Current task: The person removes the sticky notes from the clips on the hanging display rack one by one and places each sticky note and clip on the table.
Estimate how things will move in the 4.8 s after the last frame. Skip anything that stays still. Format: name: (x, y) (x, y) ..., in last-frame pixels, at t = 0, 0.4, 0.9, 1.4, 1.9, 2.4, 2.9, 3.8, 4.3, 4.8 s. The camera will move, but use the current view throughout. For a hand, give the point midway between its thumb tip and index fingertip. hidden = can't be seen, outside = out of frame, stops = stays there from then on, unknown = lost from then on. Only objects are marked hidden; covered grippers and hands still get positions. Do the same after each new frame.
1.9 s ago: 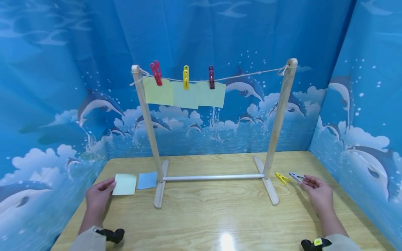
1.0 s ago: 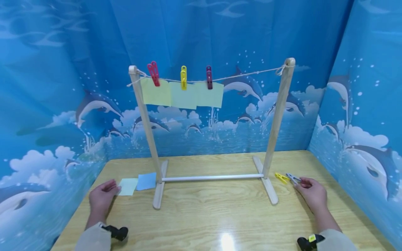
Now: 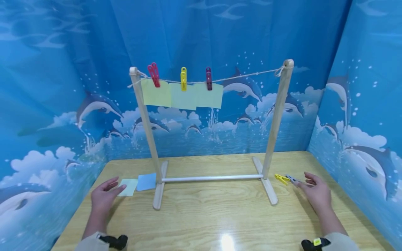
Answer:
left hand: (121, 182) (124, 182) (125, 177) (133, 172) (144, 168) (152, 163) (164, 158) (184, 147) (196, 140) (204, 131)
right hand: (301, 178) (296, 172) (290, 167) (282, 161) (276, 157) (274, 154) (269, 148) (256, 131) (243, 117) (231, 96)

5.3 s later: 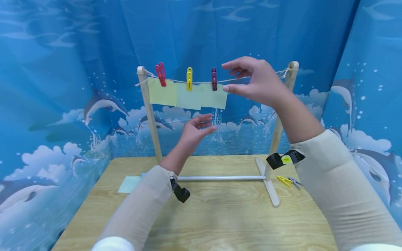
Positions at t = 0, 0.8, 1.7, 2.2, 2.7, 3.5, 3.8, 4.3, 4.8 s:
light green sticky note: (214, 96) (215, 97) (214, 101) (217, 103) (227, 115) (219, 126) (213, 125) (203, 129) (192, 134)
purple clothespin: (214, 79) (214, 79) (218, 82) (220, 74) (226, 78) (242, 97) (246, 104) (255, 114) (262, 121)
left hand: (215, 120) (216, 106) (216, 109) (216, 113) (223, 124) (210, 130) (204, 130) (192, 132) (181, 137)
right hand: (223, 77) (212, 74) (219, 74) (225, 66) (229, 73) (245, 94) (249, 102) (258, 113) (267, 119)

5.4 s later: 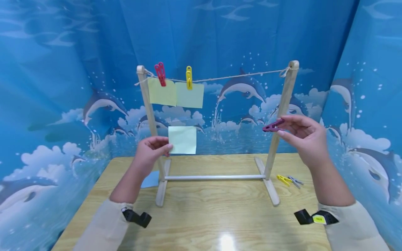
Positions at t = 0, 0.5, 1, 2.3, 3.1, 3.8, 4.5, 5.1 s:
light green sticky note: (182, 140) (176, 144) (167, 149) (143, 164) (130, 171) (120, 178) (113, 181) (112, 184)
purple clothespin: (273, 126) (279, 133) (282, 140) (295, 159) (304, 170) (311, 178) (311, 180) (308, 178)
left hand: (171, 142) (164, 146) (156, 152) (132, 167) (119, 179) (109, 185) (101, 191) (97, 193)
right hand: (280, 124) (287, 131) (289, 139) (302, 158) (311, 171) (316, 180) (314, 183) (312, 183)

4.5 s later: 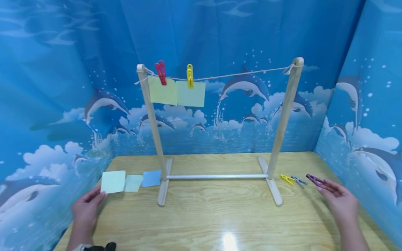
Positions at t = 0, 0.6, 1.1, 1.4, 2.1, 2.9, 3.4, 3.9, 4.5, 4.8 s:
light green sticky note: (113, 182) (112, 184) (109, 186) (109, 187) (105, 191) stops
purple clothespin: (315, 181) (312, 178) (311, 181) (309, 181) stops
left hand: (103, 190) (100, 192) (97, 193) (98, 193) (98, 190) (116, 183) (127, 175) (142, 167) (154, 155) (161, 148)
right hand: (319, 184) (316, 183) (317, 184) (316, 184) (315, 176) (303, 172) (293, 172) (280, 167) (268, 152) (263, 146)

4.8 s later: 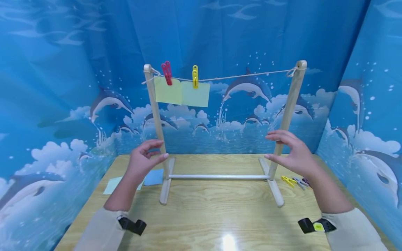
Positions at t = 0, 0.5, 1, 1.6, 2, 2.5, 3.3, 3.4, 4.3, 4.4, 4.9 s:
light green sticky note: (196, 94) (196, 94) (196, 94) (196, 94) (196, 94) (196, 94) (195, 95) (194, 95) (203, 101) (205, 103) (205, 106)
yellow clothespin: (195, 77) (195, 77) (195, 77) (195, 77) (195, 77) (195, 77) (196, 78) (196, 78) (203, 78) (205, 76) (213, 78)
left hand: (165, 147) (174, 139) (183, 130) (189, 122) (196, 114) (201, 109) (200, 103) (198, 104) (203, 114) (204, 115) (201, 116)
right hand: (266, 147) (260, 135) (251, 120) (236, 107) (226, 94) (207, 79) (194, 74) (194, 74) (205, 71) (208, 69) (217, 72)

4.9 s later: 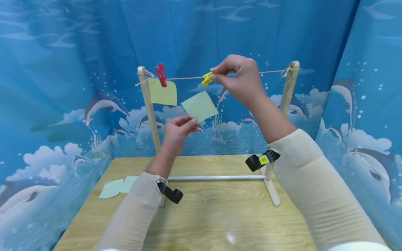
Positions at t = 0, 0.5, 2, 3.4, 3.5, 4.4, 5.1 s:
light green sticky note: (200, 107) (197, 110) (189, 130) (162, 157) (160, 159) (149, 176) (144, 188)
yellow clothespin: (207, 79) (219, 87) (256, 126) (286, 153) (289, 155) (298, 175) (299, 190)
left hand: (196, 117) (191, 120) (179, 137) (153, 164) (151, 166) (140, 185) (135, 194)
right hand: (210, 73) (222, 84) (260, 127) (292, 153) (294, 155) (301, 178) (302, 194)

